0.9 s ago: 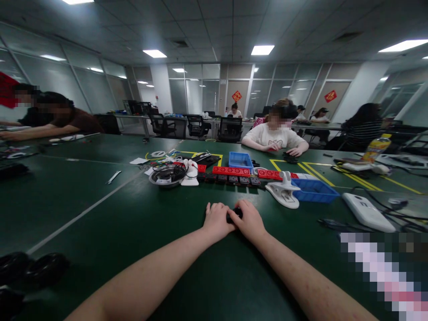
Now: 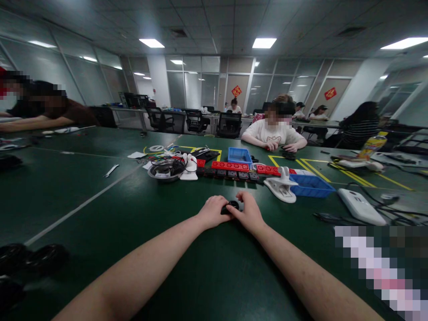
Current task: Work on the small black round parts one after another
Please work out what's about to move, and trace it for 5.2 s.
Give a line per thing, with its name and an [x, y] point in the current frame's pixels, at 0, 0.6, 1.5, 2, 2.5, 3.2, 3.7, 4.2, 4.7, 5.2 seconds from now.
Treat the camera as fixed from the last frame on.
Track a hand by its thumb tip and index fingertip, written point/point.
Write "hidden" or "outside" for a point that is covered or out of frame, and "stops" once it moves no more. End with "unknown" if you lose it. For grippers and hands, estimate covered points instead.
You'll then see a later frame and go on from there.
small black round part: [232, 207] [229, 212] [230, 213] [230, 215] [233, 214] [230, 217] [232, 213] stops
left hand: [232, 217]/[228, 208] [233, 219]/[232, 209] [235, 221]/[231, 212] [236, 226]/[233, 212] [239, 224]/[231, 212] [233, 227]/[237, 213] [236, 225]/[230, 215] [231, 225]/[232, 216] [238, 228]/[230, 211] [235, 224]/[231, 211]
right hand: [228, 206]/[234, 199] [234, 207]/[226, 207] [233, 210]/[229, 211] [233, 214]/[226, 215] [228, 206]/[234, 209] [233, 212]/[225, 213] [227, 208]/[234, 208] [234, 213]/[227, 215] [228, 209]/[232, 206] [230, 211]/[229, 211]

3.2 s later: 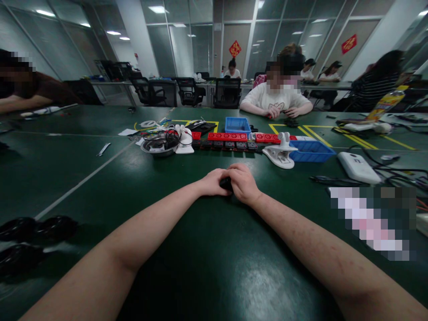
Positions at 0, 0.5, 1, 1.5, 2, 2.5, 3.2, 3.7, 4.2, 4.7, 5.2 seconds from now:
right hand: [229, 178]/[221, 179] [223, 176]/[231, 176] [230, 179]/[223, 181] [225, 176]/[229, 173] [226, 178]/[225, 178] [228, 182]/[221, 181] [225, 177]/[228, 177] [230, 181]/[226, 184] [226, 174]/[229, 172] [225, 176]/[228, 176] [227, 177]/[224, 173]

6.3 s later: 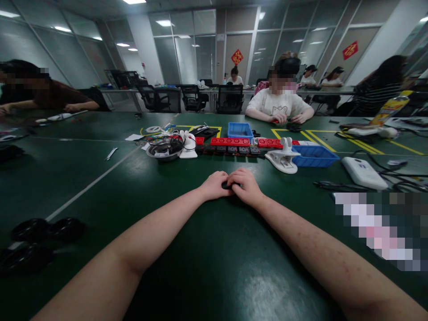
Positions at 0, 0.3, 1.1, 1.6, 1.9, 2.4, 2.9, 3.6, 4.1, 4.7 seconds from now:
small black round part: [228, 185] [231, 185] [231, 184] [228, 187] [231, 185] [232, 186] [233, 187] [233, 189] [232, 191] [236, 189]
left hand: [234, 193]/[229, 187] [236, 196]/[234, 181] [236, 193]/[231, 184] [233, 196]/[233, 186] [240, 196]/[233, 181] [236, 194]/[234, 189] [239, 200]/[239, 181] [238, 200]/[238, 191] [236, 202]/[236, 193] [244, 202]/[237, 189]
right hand: [234, 185]/[228, 188] [232, 180]/[230, 179] [229, 179]/[233, 180] [233, 186]/[226, 188] [231, 177]/[234, 177] [232, 185]/[229, 183] [235, 182]/[231, 182] [235, 188]/[230, 185] [238, 195]/[227, 194] [232, 190]/[233, 188]

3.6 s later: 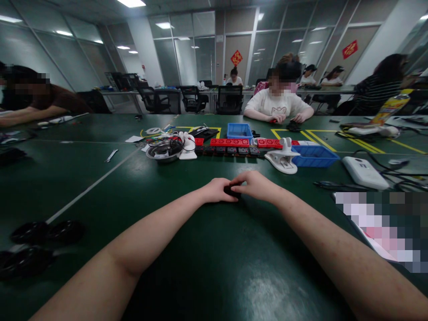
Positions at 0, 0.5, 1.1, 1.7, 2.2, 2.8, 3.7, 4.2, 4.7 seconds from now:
right hand: [234, 189]/[229, 186] [237, 196]/[227, 195] [231, 191]/[232, 189] [240, 195]/[231, 197] [231, 189]/[233, 187] [241, 194]/[230, 196] [235, 192]/[230, 188] [234, 188]/[228, 185] [232, 192]/[231, 189]

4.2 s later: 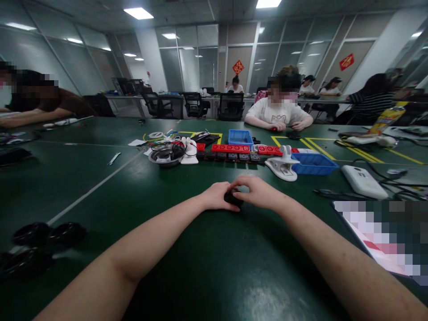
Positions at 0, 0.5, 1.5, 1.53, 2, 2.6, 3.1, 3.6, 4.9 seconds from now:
left hand: [239, 211]/[238, 193] [241, 208]/[237, 195] [242, 210]/[235, 197] [242, 210]/[235, 197] [235, 208]/[231, 201] [241, 213]/[241, 195] [239, 209]/[236, 197] [235, 208]/[231, 202] [238, 211]/[236, 198]
right hand: [235, 194]/[229, 191] [233, 198]/[231, 195] [233, 198]/[235, 193] [232, 198]/[235, 193] [240, 201]/[228, 198] [232, 195]/[231, 192] [234, 198]/[231, 195] [239, 201]/[229, 202] [238, 204]/[227, 196]

